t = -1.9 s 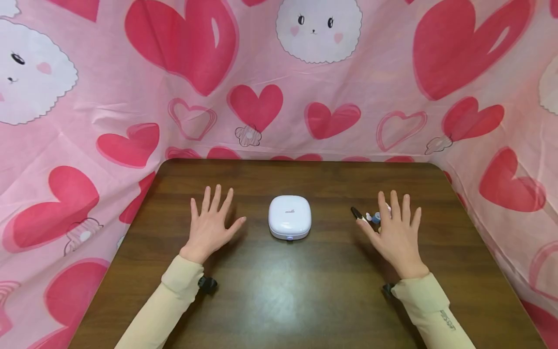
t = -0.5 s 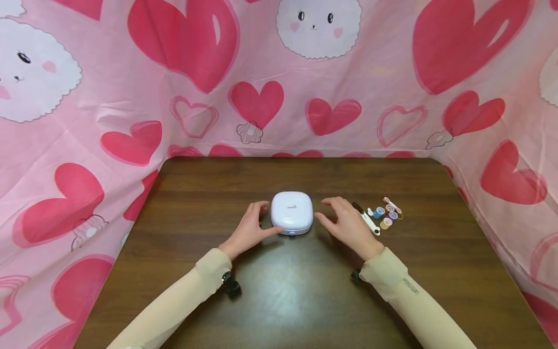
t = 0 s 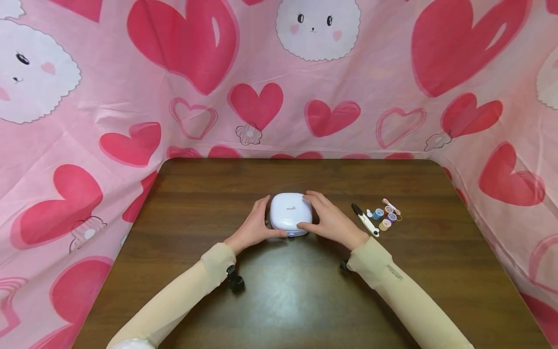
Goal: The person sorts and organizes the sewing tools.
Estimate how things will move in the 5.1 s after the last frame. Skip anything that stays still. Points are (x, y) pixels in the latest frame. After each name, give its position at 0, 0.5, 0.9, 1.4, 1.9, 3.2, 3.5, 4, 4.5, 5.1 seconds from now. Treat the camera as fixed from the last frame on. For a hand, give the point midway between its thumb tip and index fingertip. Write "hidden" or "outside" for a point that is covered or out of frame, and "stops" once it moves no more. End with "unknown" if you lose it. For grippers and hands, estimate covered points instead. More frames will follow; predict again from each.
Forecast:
right hand: (301, 213) (297, 213) (296, 213) (294, 213) (294, 212) (299, 198) (300, 189) (307, 179) (308, 169) (310, 166)

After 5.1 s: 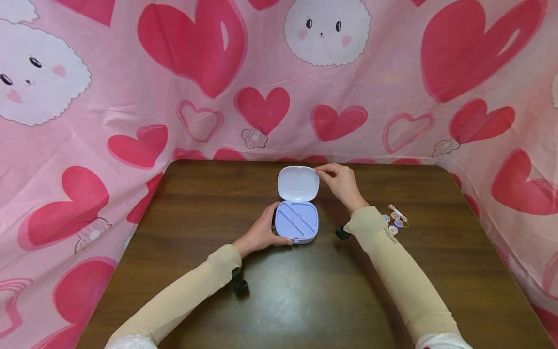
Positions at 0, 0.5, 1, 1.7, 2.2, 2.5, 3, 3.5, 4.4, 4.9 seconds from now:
right hand: (316, 171) (317, 172) (317, 172) (326, 177) (339, 183) (346, 186) (360, 193) (376, 198) (378, 206) (352, 211)

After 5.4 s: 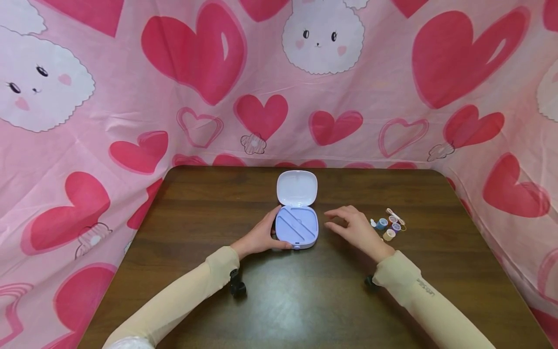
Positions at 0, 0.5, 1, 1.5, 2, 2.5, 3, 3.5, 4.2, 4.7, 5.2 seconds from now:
lavender inner tray: (296, 226) (296, 226) (296, 226) (296, 226) (297, 225) (297, 226) (297, 225) (297, 225) (301, 224) (321, 218) (342, 210)
right hand: (327, 222) (310, 229) (304, 234) (303, 235) (304, 236) (304, 233) (304, 233) (304, 232) (309, 231) (330, 226) (349, 219)

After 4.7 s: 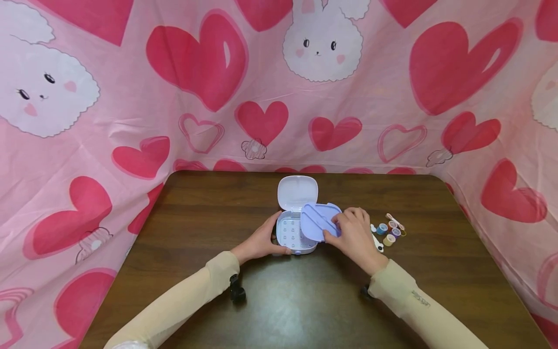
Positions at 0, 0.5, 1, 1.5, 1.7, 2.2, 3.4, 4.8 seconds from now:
lavender inner tray: (321, 222) (342, 215) (341, 205) (333, 199) stops
right hand: (330, 231) (349, 224) (348, 211) (339, 207) (339, 205) (342, 203) (345, 200) (377, 215)

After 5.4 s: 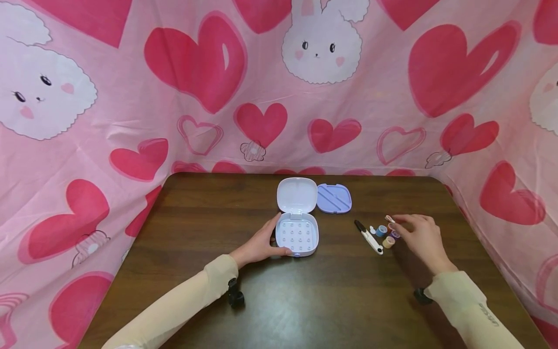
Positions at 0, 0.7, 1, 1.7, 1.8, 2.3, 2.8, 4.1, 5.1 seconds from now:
purple thread spool: (395, 235) (395, 235) (395, 235) (394, 234) (394, 234) (393, 234) (398, 234) (385, 221) (350, 218)
right hand: (396, 222) (404, 236) (401, 237) (398, 235) (398, 235) (396, 235) (402, 235) (389, 219) (354, 220)

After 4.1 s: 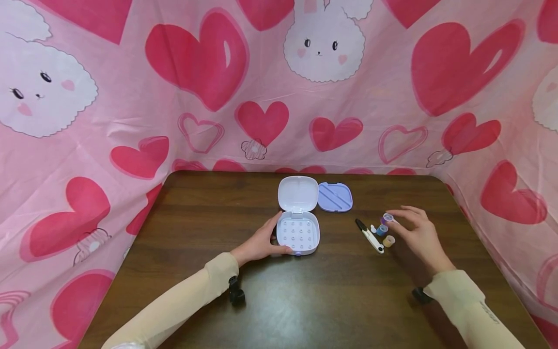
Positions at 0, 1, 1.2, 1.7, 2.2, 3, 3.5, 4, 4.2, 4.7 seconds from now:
purple thread spool: (386, 220) (352, 217) (343, 218) (328, 218) (321, 218) (305, 219) (300, 220) (292, 221) (290, 222) (287, 221)
right hand: (390, 219) (355, 219) (346, 219) (330, 218) (323, 219) (306, 221) (301, 221) (292, 222) (290, 222) (287, 222)

